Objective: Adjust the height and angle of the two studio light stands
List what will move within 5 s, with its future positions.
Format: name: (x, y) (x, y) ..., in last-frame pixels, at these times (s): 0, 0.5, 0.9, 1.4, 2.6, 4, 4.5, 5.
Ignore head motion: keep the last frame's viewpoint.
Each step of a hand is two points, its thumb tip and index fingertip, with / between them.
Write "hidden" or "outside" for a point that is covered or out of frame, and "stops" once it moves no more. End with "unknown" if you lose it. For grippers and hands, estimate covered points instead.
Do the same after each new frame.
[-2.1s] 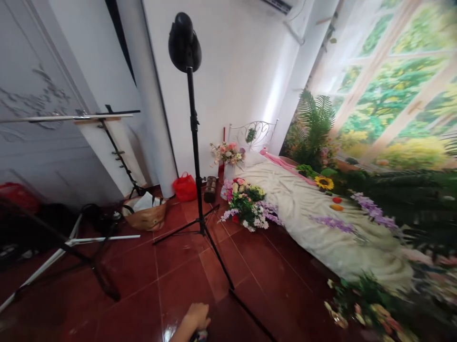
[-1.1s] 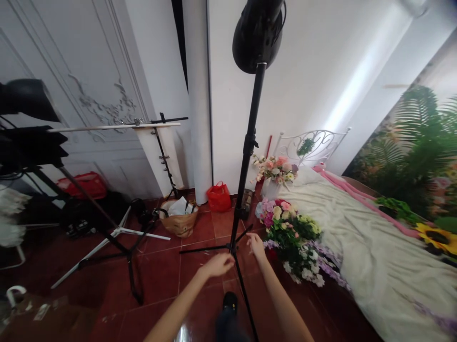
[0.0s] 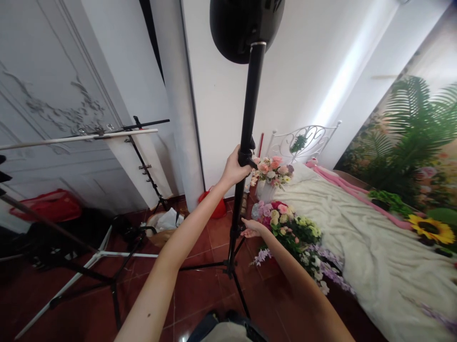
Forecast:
black light stand with round lamp head: (245, 157) (245, 156) (245, 156) (247, 158) (245, 157) (244, 166) (238, 206) (236, 215)
left hand: (258, 161)/(251, 154) (255, 160)/(249, 154) (256, 160)/(250, 154) (255, 161)/(250, 153) (255, 162)/(250, 153) (253, 171)/(249, 163) (244, 212)/(241, 205) (246, 218)/(240, 213)
right hand: (242, 218)/(241, 226) (242, 220)/(239, 229) (247, 229)/(246, 227) (246, 231)/(241, 226) unknown

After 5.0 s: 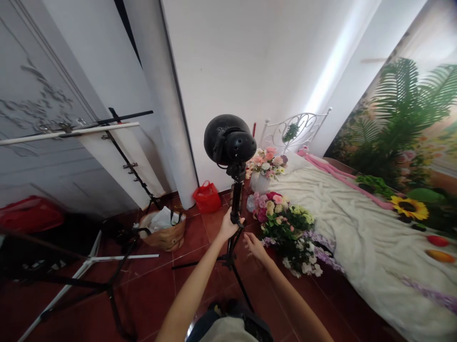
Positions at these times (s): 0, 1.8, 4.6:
black light stand with round lamp head: (235, 216) (235, 216) (245, 219)
left hand: (246, 220)/(239, 215) (243, 219)/(238, 214) (255, 257)/(248, 248)
right hand: (246, 236)/(243, 234) (245, 228)/(244, 228) outside

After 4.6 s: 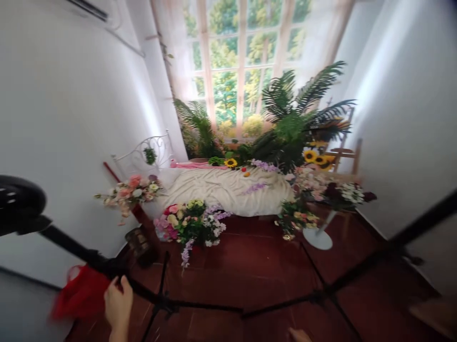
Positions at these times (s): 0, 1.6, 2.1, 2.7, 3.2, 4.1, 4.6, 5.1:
black light stand with ZHEYU LED light: (396, 247) outside outside outside (441, 197) (421, 223) (433, 225) (422, 224)
left hand: (128, 276)/(123, 277) outside outside outside outside outside outside outside
right hand: (289, 326)/(294, 334) (443, 246)/(449, 254) (432, 247)/(444, 252) (436, 247)/(446, 254) (440, 249)/(447, 254) outside/(446, 256) outside outside

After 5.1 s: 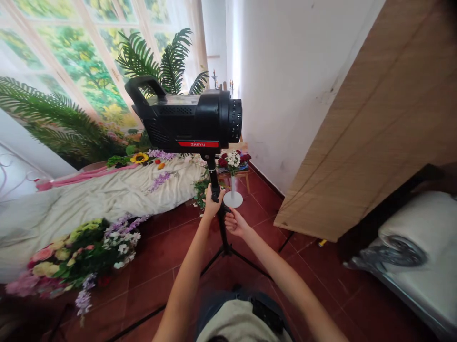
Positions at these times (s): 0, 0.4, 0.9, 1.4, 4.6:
right hand: (230, 207)/(233, 218) (226, 211)/(229, 216) (224, 212)/(229, 214) (225, 210)/(228, 215) outside

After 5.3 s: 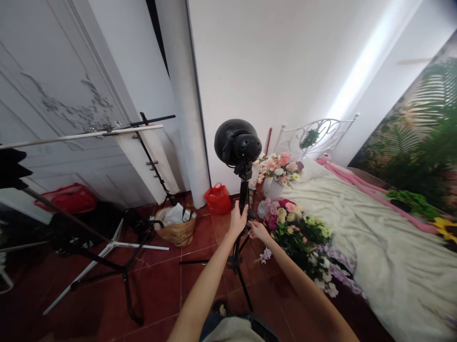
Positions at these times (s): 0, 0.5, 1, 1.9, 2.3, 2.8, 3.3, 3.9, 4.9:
black light stand with round lamp head: (241, 215) (241, 217) (241, 215) (241, 216) (247, 187) (247, 171) stops
left hand: (247, 206)/(246, 204) (246, 206)/(245, 205) (246, 206)/(246, 206) (231, 229)/(229, 225) (246, 220)/(244, 219) stops
right hand: (248, 220)/(247, 226) (251, 222)/(248, 226) (251, 220)/(250, 219) (230, 215)/(233, 219) (231, 187)/(236, 193) (234, 186)/(239, 181) (251, 223)/(248, 223) (249, 221)/(249, 222) (251, 227)/(250, 221)

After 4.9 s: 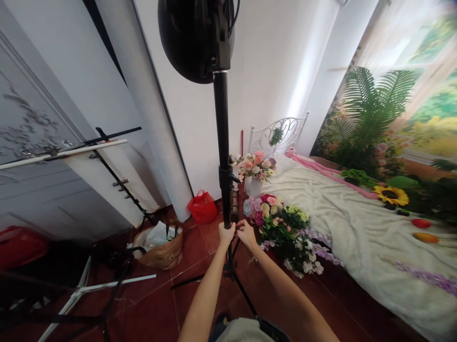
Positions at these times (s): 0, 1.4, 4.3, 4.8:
left hand: (234, 223)/(232, 227) (234, 224)/(232, 229) outside unknown

